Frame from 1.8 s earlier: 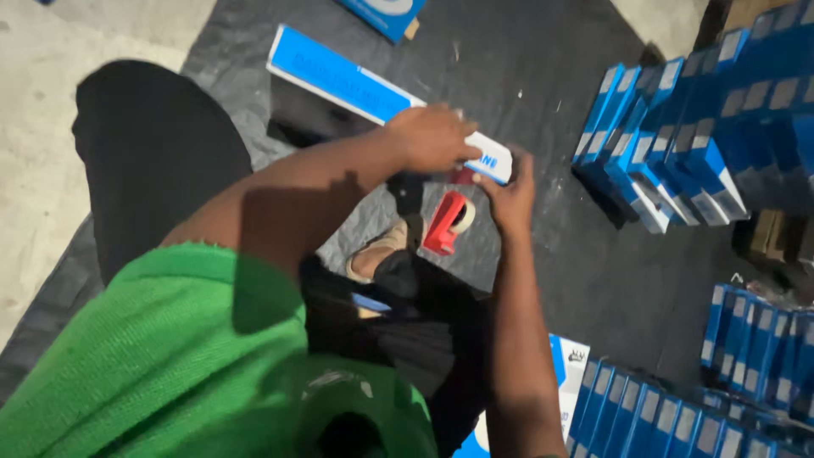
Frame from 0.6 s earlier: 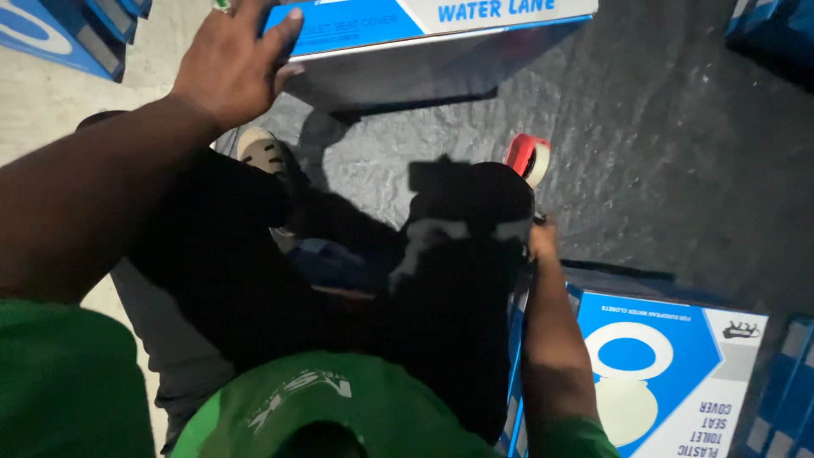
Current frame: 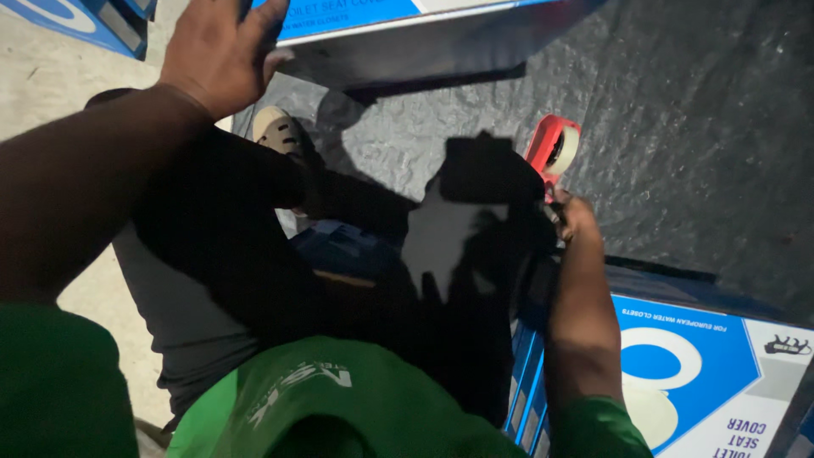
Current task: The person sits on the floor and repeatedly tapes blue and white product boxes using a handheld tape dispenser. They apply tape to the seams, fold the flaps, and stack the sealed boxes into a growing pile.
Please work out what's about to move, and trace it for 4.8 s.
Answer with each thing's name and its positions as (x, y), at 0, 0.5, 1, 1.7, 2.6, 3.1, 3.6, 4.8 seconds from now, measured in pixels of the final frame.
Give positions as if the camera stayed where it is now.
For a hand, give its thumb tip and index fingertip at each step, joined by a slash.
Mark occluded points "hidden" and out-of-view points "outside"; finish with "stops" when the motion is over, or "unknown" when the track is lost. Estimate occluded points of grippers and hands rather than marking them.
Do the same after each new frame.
blue and white toilet seat box: (426, 32) (426, 36) (409, 45) (422, 9) (403, 30) (401, 23) (382, 16) (391, 9)
left hand: (285, 56)/(277, 4) (288, 55)/(277, 6) (274, 58)/(261, 18) (339, 46)/outside (354, 40)/(365, 13) (353, 55)/(349, 8) (373, 54)/outside (364, 26)/outside
right hand: (550, 175)/(543, 179) (536, 191)/(532, 194) (537, 193)/(529, 201) (681, 123)/(676, 117) (409, 11)/(414, 32) (402, 6)/(447, 20) (404, 15)/outside (385, 27)/outside

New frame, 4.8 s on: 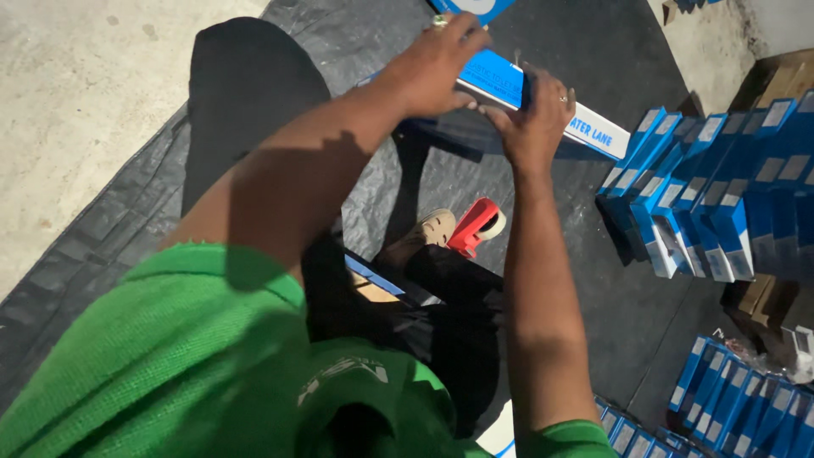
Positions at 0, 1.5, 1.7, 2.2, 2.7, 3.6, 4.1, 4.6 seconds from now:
blue and white toilet seat box: (496, 108) (647, 262) (699, 377) (523, 456) (503, 433) (512, 431) hidden hidden
blue and white toilet seat box: (476, 8) (476, 8) (476, 8) (476, 8) (476, 8) (476, 8) (476, 8) (489, 52)
left hand: (469, 104)/(489, 37) (557, 86)/(556, 86) (644, 234)/(652, 199) (516, 358)/(528, 344) (502, 349)/(505, 351) (581, 291)/(582, 285) (411, 105)/(411, 98) (453, 51)/(442, 41)
right hand: (479, 112)/(525, 69) (672, 423)/(660, 374) outside outside outside outside (598, 66)/(642, 37) unknown

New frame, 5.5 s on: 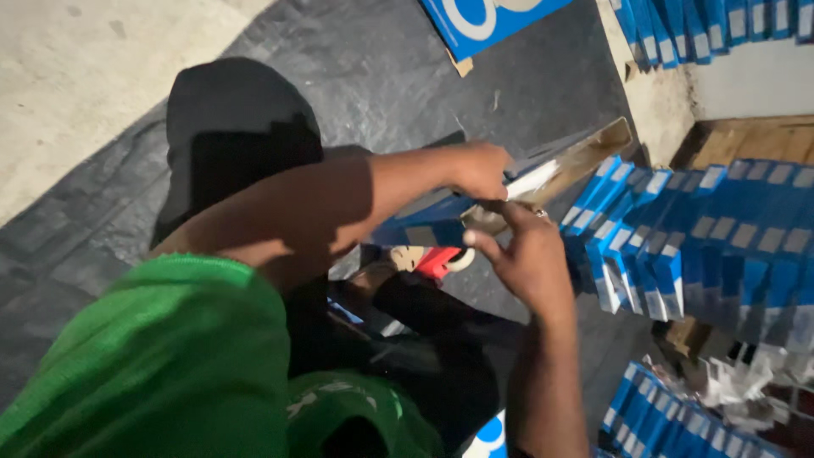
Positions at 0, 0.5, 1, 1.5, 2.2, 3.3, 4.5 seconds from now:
blue and white toilet seat box: (490, 204) (496, 209) (451, 204) (439, 203) (463, 192) (459, 201) (462, 209)
left hand: (499, 198)/(503, 178) (510, 162)/(511, 162) (461, 185)/(487, 133) (435, 172)/(470, 139) (457, 143)/(459, 81) (462, 154)/(443, 122) (486, 164)/(488, 151)
right hand: (467, 239)/(488, 204) (512, 204)/(521, 206) (482, 201)/(496, 180) (444, 221)/(452, 170) (570, 256)/(598, 249) (553, 259)/(571, 254) (503, 229)/(524, 204)

